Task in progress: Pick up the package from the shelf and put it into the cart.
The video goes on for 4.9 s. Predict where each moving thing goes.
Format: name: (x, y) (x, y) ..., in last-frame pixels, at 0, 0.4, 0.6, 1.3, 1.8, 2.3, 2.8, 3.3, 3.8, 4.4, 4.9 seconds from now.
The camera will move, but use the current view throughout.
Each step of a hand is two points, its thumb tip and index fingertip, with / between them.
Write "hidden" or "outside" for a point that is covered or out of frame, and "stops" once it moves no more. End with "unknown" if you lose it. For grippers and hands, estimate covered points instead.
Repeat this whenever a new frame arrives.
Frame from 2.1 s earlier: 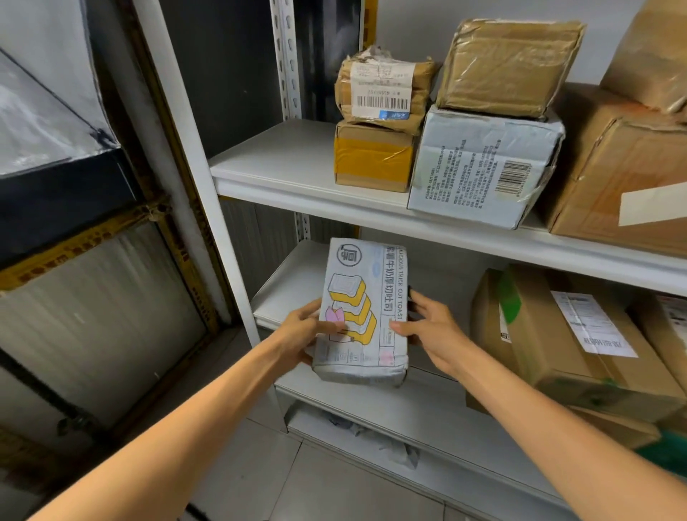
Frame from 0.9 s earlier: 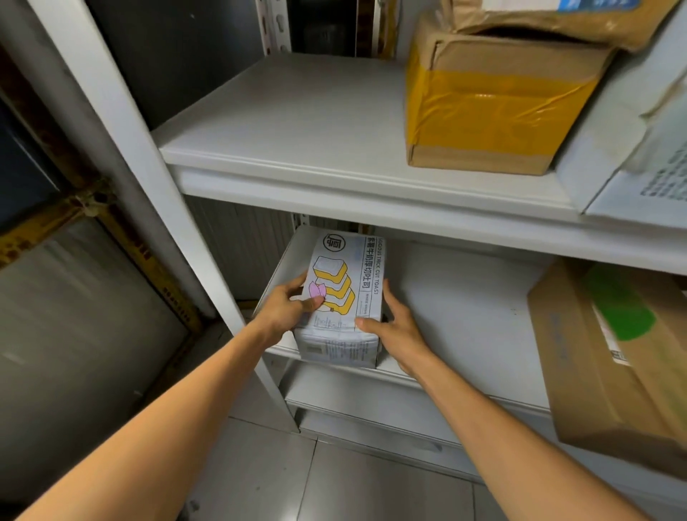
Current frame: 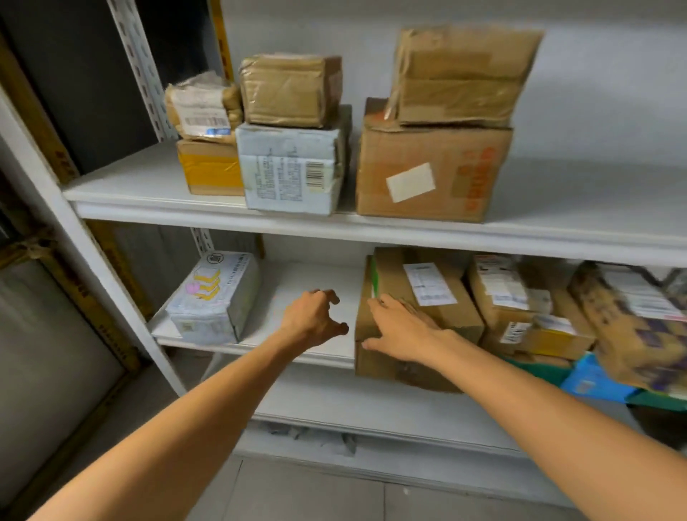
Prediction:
flat cardboard box with green-printed tape: (424, 299) (424, 299) (414, 295) (409, 319) (413, 330) (432, 335) (633, 396) hidden hidden hidden hidden
left hand: (349, 325)/(337, 298) (393, 335)/(373, 308) (398, 333)/(378, 307) (399, 335)/(369, 320) (391, 365)/(372, 320) (403, 375)/(388, 319) (574, 427)/(565, 349) outside unknown
right hand: (360, 339)/(367, 298) (443, 357)/(455, 312) (455, 350)/(472, 302) (450, 347)/(472, 334) (453, 376)/(464, 333) (471, 393)/(494, 327) outside unknown

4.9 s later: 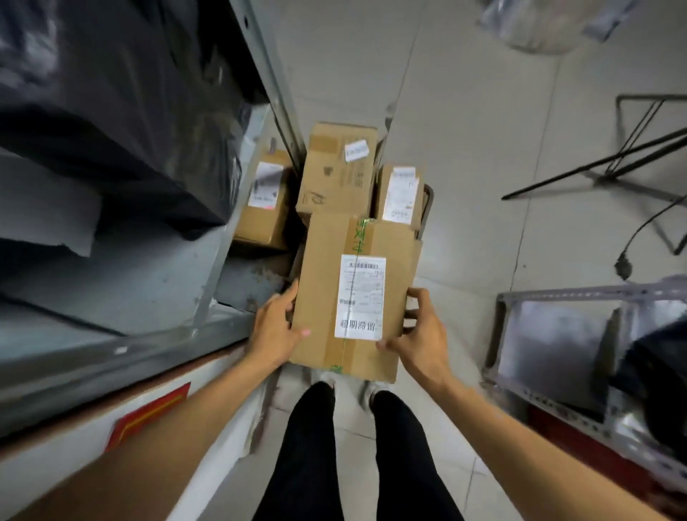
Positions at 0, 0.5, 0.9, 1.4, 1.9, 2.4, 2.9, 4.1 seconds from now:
flat cardboard box with green-printed tape: (354, 298) (335, 281) (337, 272) (335, 280) (335, 280) (335, 280) hidden hidden
left hand: (307, 331)/(300, 275) (301, 310)/(296, 270) (304, 301)/(296, 264) (341, 266)/(337, 234) outside unknown
right hand: (379, 339)/(400, 294) (355, 313)/(369, 283) (353, 305)/(369, 276) (376, 281)/(376, 234) outside unknown

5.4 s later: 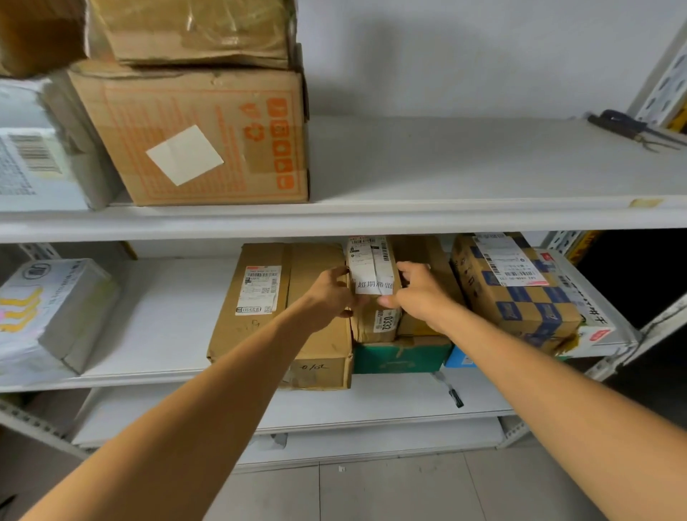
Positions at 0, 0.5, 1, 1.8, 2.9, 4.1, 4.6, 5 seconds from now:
small narrow cardboard box with white label: (372, 286) (372, 298) (367, 298) (369, 374) hidden hidden hidden outside
left hand: (360, 306)/(348, 270) (359, 331)/(343, 281) (354, 337)/(346, 277) (355, 414)/(388, 318) unknown
right hand: (380, 304)/(395, 265) (376, 313)/(396, 280) (374, 322)/(391, 281) (388, 410)/(425, 351) unknown

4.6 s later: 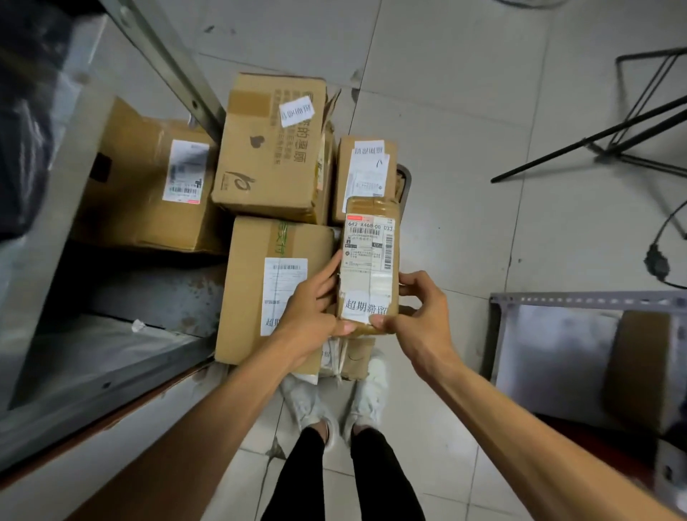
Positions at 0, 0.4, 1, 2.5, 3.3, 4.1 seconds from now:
left hand: (353, 333)/(342, 251) (350, 334)/(338, 264) (336, 320)/(327, 272) unknown
right hand: (375, 322)/(392, 286) (366, 329)/(386, 299) (356, 324)/(385, 298) unknown

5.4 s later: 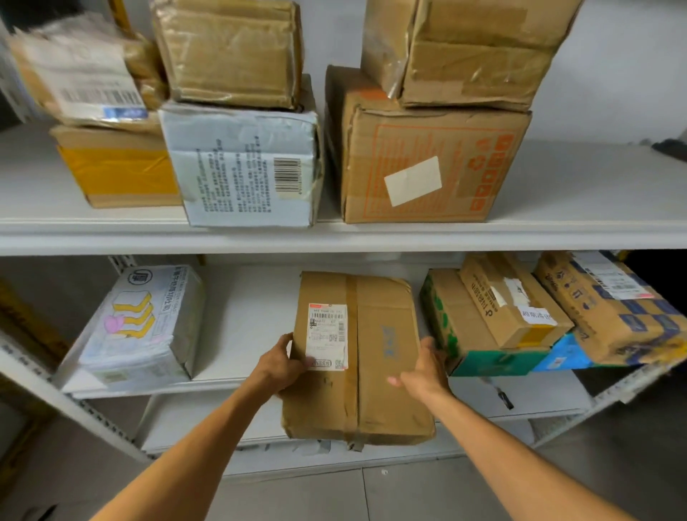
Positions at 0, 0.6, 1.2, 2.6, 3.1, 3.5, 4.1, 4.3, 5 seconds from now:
large cardboard box with handwriting: (356, 357) (366, 406) (406, 385) (370, 375) (394, 372) (358, 356) (281, 324) stops
left hand: (316, 360)/(296, 333) (316, 411)/(298, 394) (384, 458)/(341, 362) (242, 343)/(270, 361) (280, 308)/(289, 370) (288, 386)/(276, 345) (218, 339)/(220, 301) (223, 346)/(228, 310) (276, 327)/(277, 291)
right hand: (388, 377)/(431, 335) (399, 412)/(439, 364) (463, 381)/(473, 369) (478, 323)/(426, 357) (479, 297)/(442, 330) (433, 361)/(419, 319) (338, 340)/(337, 301) (336, 349)/(334, 315) (338, 333)/(343, 305)

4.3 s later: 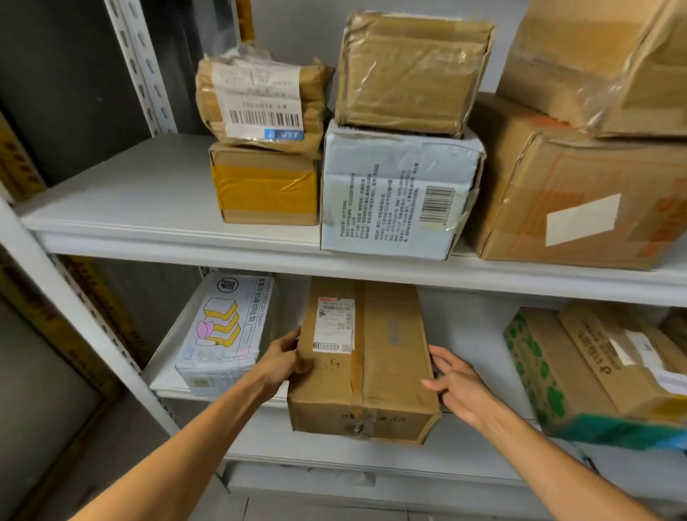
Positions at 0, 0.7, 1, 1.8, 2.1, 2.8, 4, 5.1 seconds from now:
left hand: (308, 368)/(311, 329) (368, 356)/(368, 317) (514, 393)/(498, 350) outside/(675, 390) outside outside outside unknown
right hand: (424, 387)/(420, 348) (435, 373)/(436, 340) (561, 406)/(557, 371) outside outside outside outside unknown

